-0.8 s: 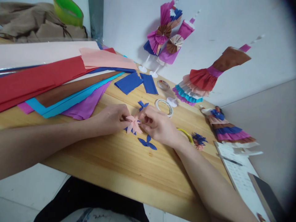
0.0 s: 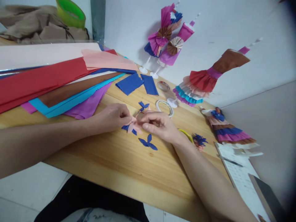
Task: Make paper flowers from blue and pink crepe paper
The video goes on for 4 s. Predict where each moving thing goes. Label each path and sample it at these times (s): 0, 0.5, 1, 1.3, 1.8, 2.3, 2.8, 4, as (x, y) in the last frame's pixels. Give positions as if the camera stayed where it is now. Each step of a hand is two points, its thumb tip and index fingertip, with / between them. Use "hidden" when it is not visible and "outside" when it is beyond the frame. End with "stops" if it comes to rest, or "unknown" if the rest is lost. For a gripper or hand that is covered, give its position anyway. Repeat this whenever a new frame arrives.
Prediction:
left hand: (130, 119)/(123, 127) (130, 118)/(123, 124) (129, 118)/(126, 123) (133, 110)/(129, 117) (131, 118)/(129, 123) (137, 113)/(125, 123) (133, 121)/(127, 129) (130, 124)/(127, 132)
right hand: (141, 124)/(141, 128) (138, 122)/(131, 117) (138, 121)/(131, 118) (139, 123)/(132, 120) (139, 126)/(144, 129) (140, 128)/(142, 129) (140, 127)/(142, 129) (141, 125)/(141, 126)

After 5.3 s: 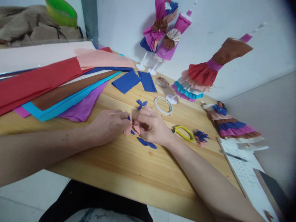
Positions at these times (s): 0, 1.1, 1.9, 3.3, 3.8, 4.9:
left hand: (124, 124)/(124, 133) (127, 122)/(125, 131) (125, 120)/(123, 128) (129, 122)/(127, 125) (127, 123)/(128, 127) (128, 123)/(125, 129)
right hand: (139, 126)/(137, 129) (135, 121)/(137, 124) (136, 120)/(138, 124) (136, 121)/(136, 121) (138, 123)/(135, 127) (137, 123)/(135, 127)

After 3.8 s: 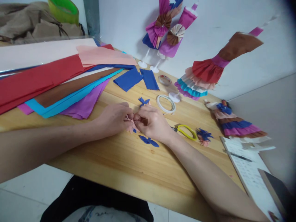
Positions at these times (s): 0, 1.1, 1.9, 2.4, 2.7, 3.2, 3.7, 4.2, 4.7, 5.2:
left hand: (129, 121)/(129, 124) (129, 121)/(127, 127) (125, 119)/(129, 128) (120, 122)/(130, 130) (119, 121)/(129, 130) (120, 122)/(129, 129) (119, 121)/(128, 129) (122, 122)/(130, 128) (122, 117)/(129, 128) (121, 112)/(127, 116)

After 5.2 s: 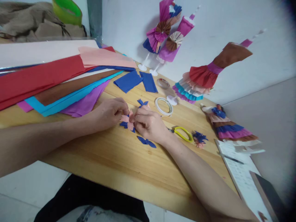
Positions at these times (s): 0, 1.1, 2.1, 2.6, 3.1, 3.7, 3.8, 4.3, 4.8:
pink and blue crepe paper flower: (128, 122) (130, 121) (128, 122) (128, 124) (129, 124) (129, 124) (129, 124) (129, 125) (134, 128)
left hand: (120, 113)/(126, 117) (122, 109)/(127, 115) (119, 109)/(125, 110) (118, 107)/(125, 110) (119, 108)/(125, 112) stops
right hand: (138, 122)/(131, 127) (148, 108)/(145, 109) (132, 120)/(131, 122) (128, 122)/(131, 122) (134, 120)/(133, 124) (132, 121)/(133, 125) (132, 121)/(133, 125) (134, 123)/(131, 125) (135, 125)/(139, 128)

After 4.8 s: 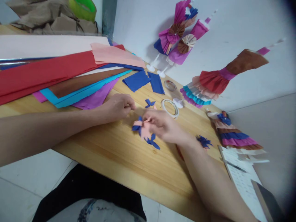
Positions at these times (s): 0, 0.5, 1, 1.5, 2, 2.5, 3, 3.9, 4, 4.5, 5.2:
pink and blue crepe paper flower: (142, 126) (161, 101) (204, 77) (251, 65) (241, 71) (235, 74) (230, 77) (225, 73) (223, 75) (232, 81) (273, 73)
left hand: (127, 107)/(133, 111) (148, 101)/(146, 103) (221, 87)/(194, 94) (265, 78)/(241, 80) (242, 76)/(232, 77) (232, 79)/(226, 79) (235, 76)/(215, 80) (230, 80)/(218, 80) (224, 78)/(214, 81) (232, 84)/(214, 88) (265, 59)/(279, 72)
right hand: (144, 123)/(147, 126) (162, 98)/(163, 103) (206, 82)/(200, 91) (268, 70)/(257, 56) (266, 74)/(264, 61) (261, 72)/(255, 73) (247, 80)/(242, 87) (263, 75)/(287, 45) (231, 83)/outside (238, 83)/(249, 57) (270, 76)/(283, 63)

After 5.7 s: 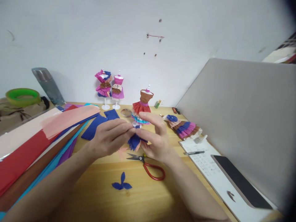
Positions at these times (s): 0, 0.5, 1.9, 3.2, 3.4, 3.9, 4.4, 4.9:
pink and blue crepe paper flower: (136, 139) (135, 138) (132, 134) (130, 131) (131, 128) (132, 135) stops
left hand: (129, 135)/(132, 137) (129, 134)/(132, 135) (135, 131)/(129, 140) (138, 130)/(129, 140) (135, 133)/(130, 138) (129, 138)/(124, 140) (127, 143)/(125, 145) (129, 141)/(130, 143)
right hand: (139, 137)/(132, 137) (140, 138)/(138, 140) (133, 136)/(133, 134) (139, 131)/(136, 137) (139, 132)/(137, 137) (137, 138)/(139, 142) (135, 143)/(136, 144) (139, 137)/(138, 142)

